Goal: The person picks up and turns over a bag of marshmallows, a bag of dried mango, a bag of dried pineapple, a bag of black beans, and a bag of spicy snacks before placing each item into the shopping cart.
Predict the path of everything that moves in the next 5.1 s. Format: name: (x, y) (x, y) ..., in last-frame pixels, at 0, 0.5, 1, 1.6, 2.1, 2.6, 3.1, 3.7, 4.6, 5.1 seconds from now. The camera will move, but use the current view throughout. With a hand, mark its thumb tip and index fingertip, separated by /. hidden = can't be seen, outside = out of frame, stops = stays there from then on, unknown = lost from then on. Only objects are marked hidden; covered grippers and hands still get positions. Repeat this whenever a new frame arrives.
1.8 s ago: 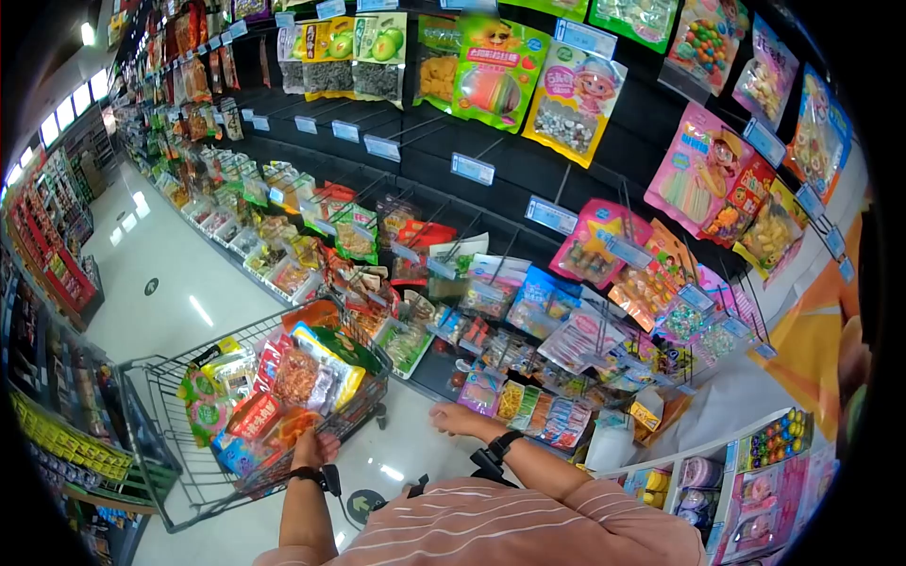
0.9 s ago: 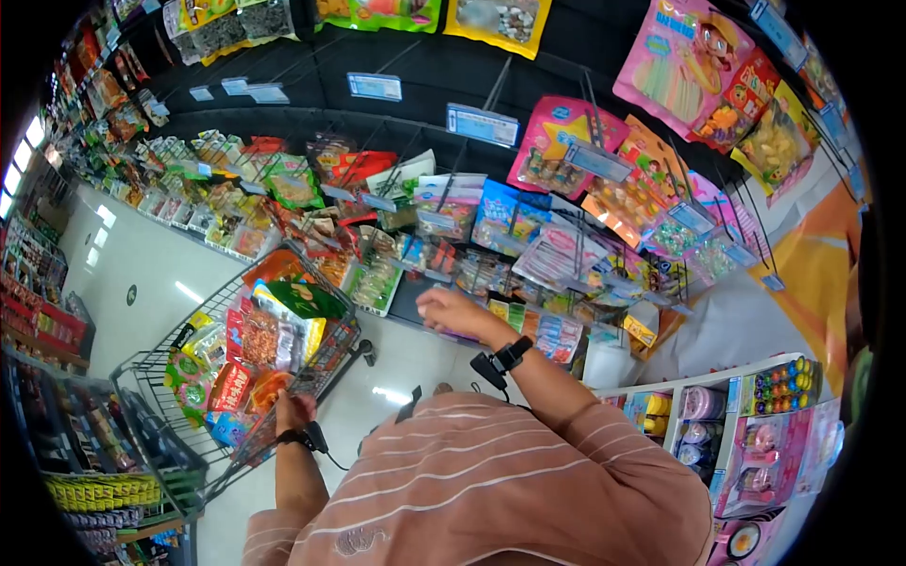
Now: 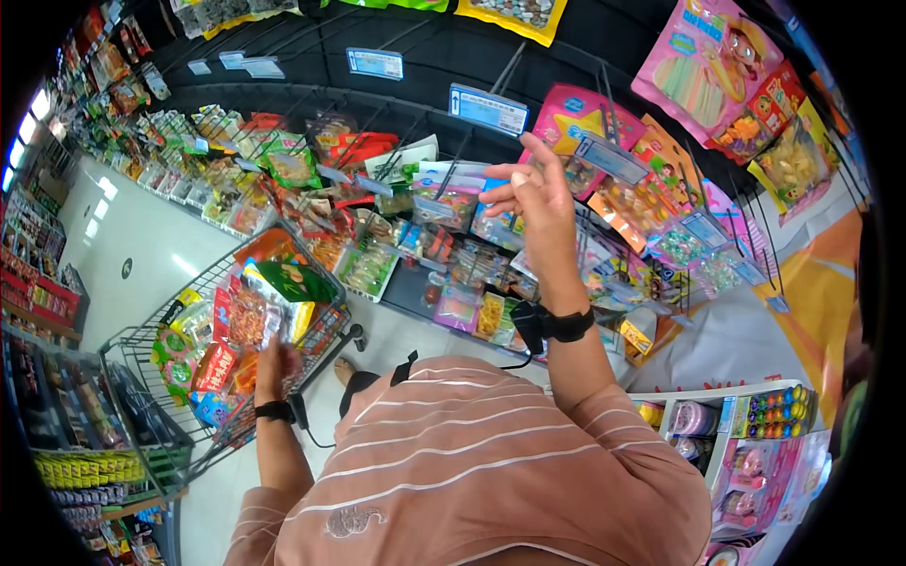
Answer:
green and pink marshmallow bag: (177, 374) (177, 374) (177, 374) (177, 374) (177, 374) (177, 374) (177, 374) (179, 367) (124, 287) (255, 242)
left hand: (275, 335)/(292, 349) (270, 314)/(286, 330) (267, 335)/(261, 333) (290, 297)/(286, 300) (305, 293)/(292, 283) (290, 299)/(282, 290) (157, 360)/(157, 360) (164, 366)/(159, 371) (106, 280)/(108, 280) (233, 175)/(238, 178)
right hand: (519, 174)/(523, 139) (512, 166)/(523, 139) (430, 207)/(429, 196) (392, 234)/(388, 231) (369, 242)/(367, 240) (348, 248)/(347, 247) (308, 256)/(309, 257) (280, 249)/(282, 251) (235, 250)/(236, 242) (286, 245)/(285, 237)

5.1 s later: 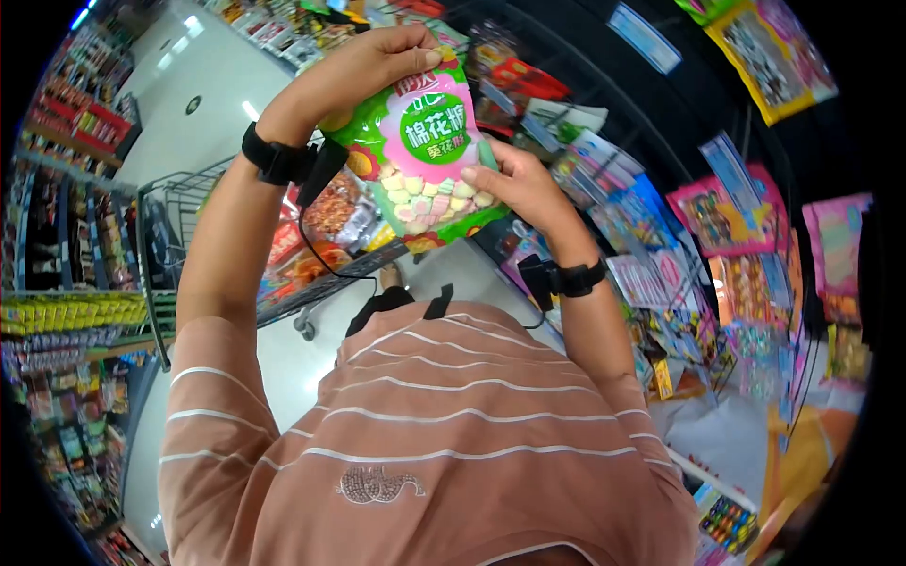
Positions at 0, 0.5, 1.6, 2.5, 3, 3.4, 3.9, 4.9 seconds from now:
green and pink marshmallow bag: (422, 150) (571, 182) (580, 202) (590, 197) (608, 200) (635, 218) (646, 220) (663, 186)
left hand: (437, 60)/(434, 64) (509, 122)/(505, 117) (582, 200)/(570, 172) (592, 204)/(582, 170) (616, 207)/(608, 172) (640, 217)/(637, 190) (655, 196)/(655, 182) (681, 161)/(679, 160)
right hand: (466, 173)/(457, 158) (615, 223)/(603, 205) (716, 235)/(724, 204) (716, 244)/(728, 212) (722, 249)/(735, 222) (722, 251)/(727, 233) (715, 240)/(710, 223) (734, 204)/(724, 201)

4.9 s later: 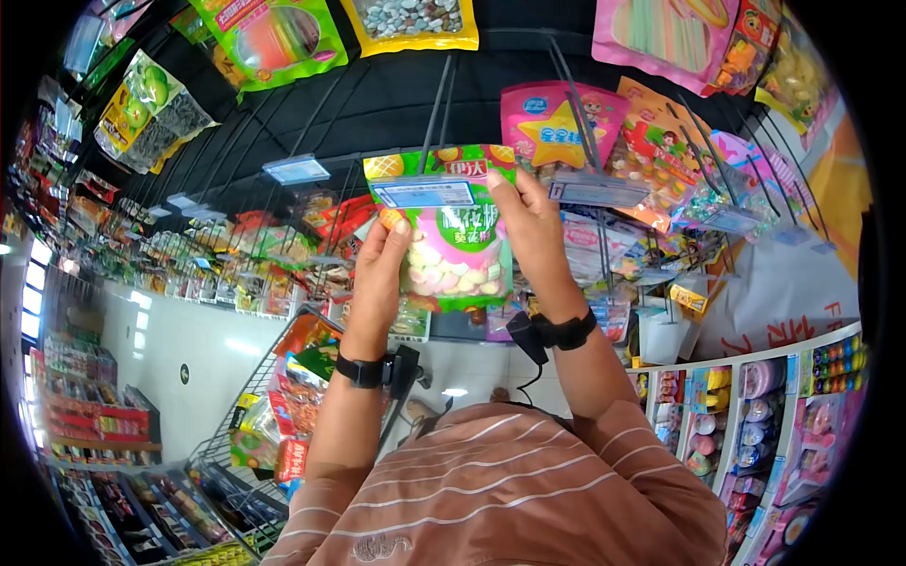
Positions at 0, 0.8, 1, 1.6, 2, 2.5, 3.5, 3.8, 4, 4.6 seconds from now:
green and pink marshmallow bag: (446, 229) (463, 151) stops
green and pink marshmallow bag: (252, 447) (252, 447) (252, 447) (252, 447) (250, 450) (246, 452) (257, 397) (305, 353) (337, 319) (349, 314)
left hand: (401, 223)/(415, 211) (306, 337)/(315, 331) (268, 383)/(277, 380) (232, 469)/(238, 469) (241, 459)/(244, 463) (241, 461)/(245, 463) (214, 425)/(217, 421) (244, 375)/(255, 362) (283, 353)/(293, 331) (325, 346)/(358, 317)
right hand: (493, 179)/(488, 184) (511, 165)/(515, 150) (506, 215)/(506, 208) (328, 298)/(331, 300) (302, 316)/(306, 319) (296, 332)/(301, 335) (282, 377)/(282, 362) (334, 340)/(326, 337) (368, 320)/(361, 317) (375, 392)/(354, 374)

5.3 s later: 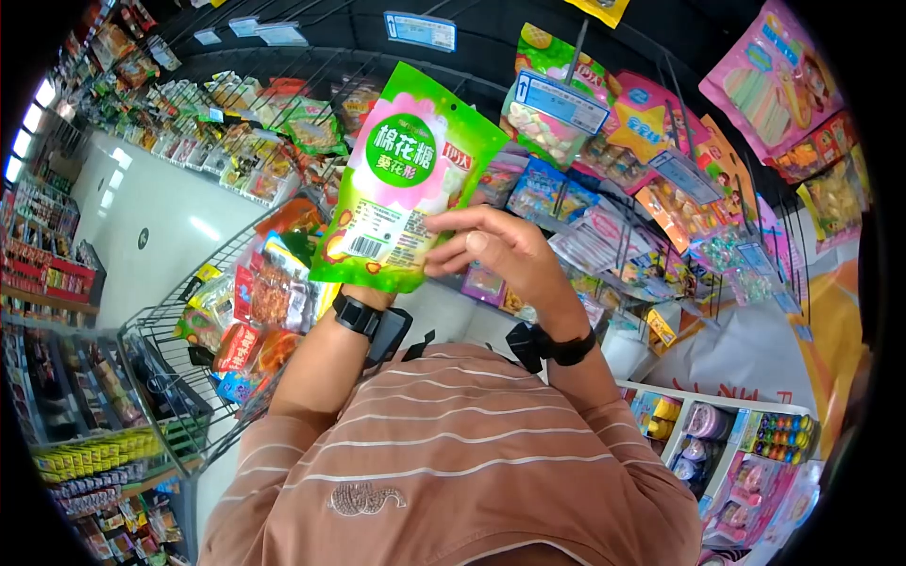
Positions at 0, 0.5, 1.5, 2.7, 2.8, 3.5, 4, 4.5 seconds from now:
green and pink marshmallow bag: (405, 181) (488, 189) (534, 142) (559, 93) stops
left hand: (362, 208)/(413, 196) (460, 187)/(447, 172) (513, 136)/(499, 119) (376, 221)/(374, 211) (381, 222)/(378, 211) (372, 237)/(371, 231) (356, 241)/(356, 235) (347, 246)/(348, 242)
right hand: (478, 233)/(439, 225) (533, 196)/(519, 186) (594, 139)/(577, 136) (656, 178)/(665, 171) (677, 174)/(694, 171) (675, 166)/(677, 157) (685, 171)/(677, 166) (666, 195)/(662, 192)

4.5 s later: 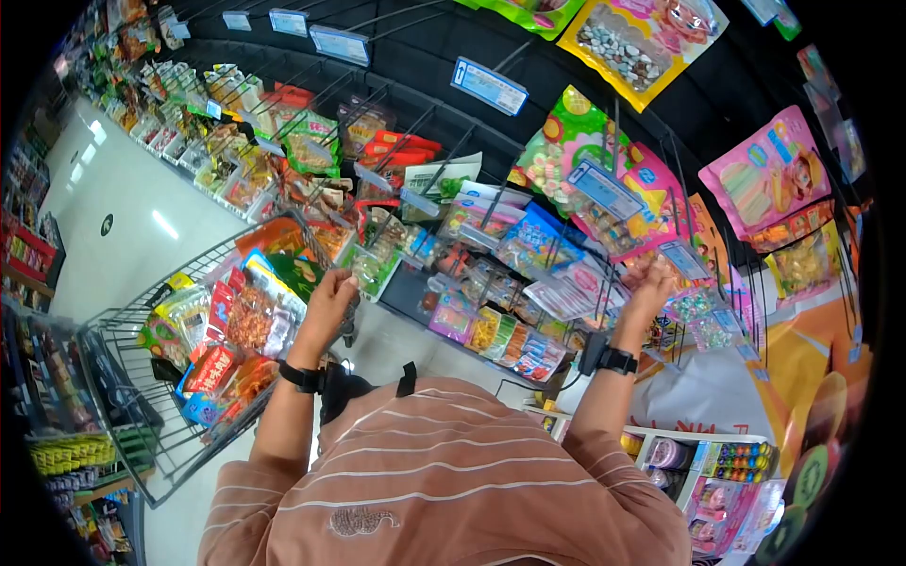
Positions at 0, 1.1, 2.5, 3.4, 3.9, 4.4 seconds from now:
left hand: (353, 282)/(351, 276) (203, 346)/(211, 343) (157, 381)/(162, 386) (185, 364)/(189, 367) (148, 331)/(151, 331) (153, 339)/(160, 347)
right hand: (655, 263)/(651, 259) (348, 263)/(347, 269) (286, 259)/(289, 266) (293, 252)/(294, 261) (294, 256)/(296, 263) (304, 263)/(305, 270)

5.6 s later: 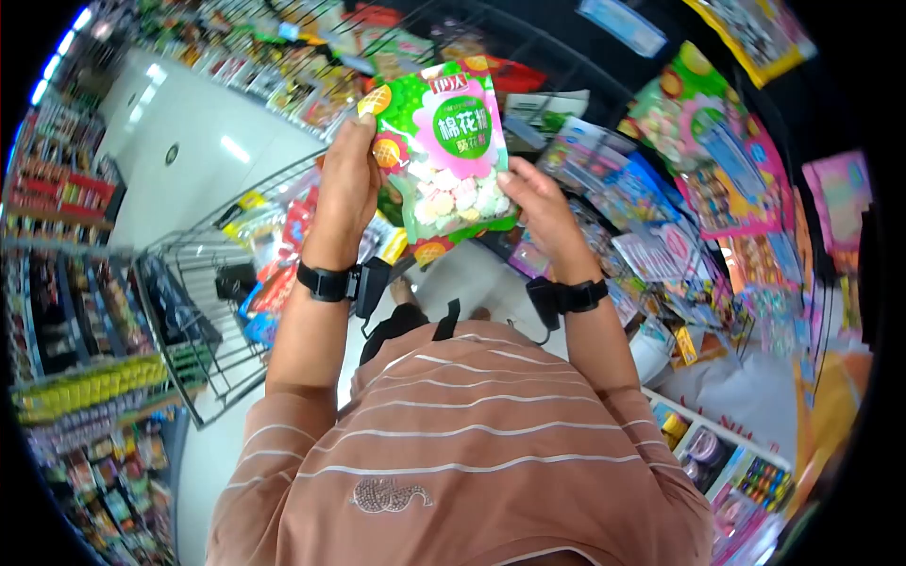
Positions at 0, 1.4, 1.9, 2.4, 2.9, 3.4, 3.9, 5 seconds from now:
green and pink marshmallow bag: (442, 156) (576, 192) (689, 228) (716, 203) (718, 194) (720, 178) (699, 136) (659, 110)
left hand: (365, 115)/(381, 121) (563, 177)/(570, 189) (649, 177)/(642, 172) (693, 146)/(692, 131) (690, 125)/(689, 122) (710, 114)/(695, 110) (566, 129)/(554, 126) (223, 226)/(225, 223)
right hand: (502, 174)/(486, 167) (639, 262)/(623, 214) (702, 239)/(684, 218) (723, 207)/(704, 186) (723, 193)/(703, 180) (722, 184)/(701, 178) (727, 137)/(709, 137) (494, 151)/(484, 149)

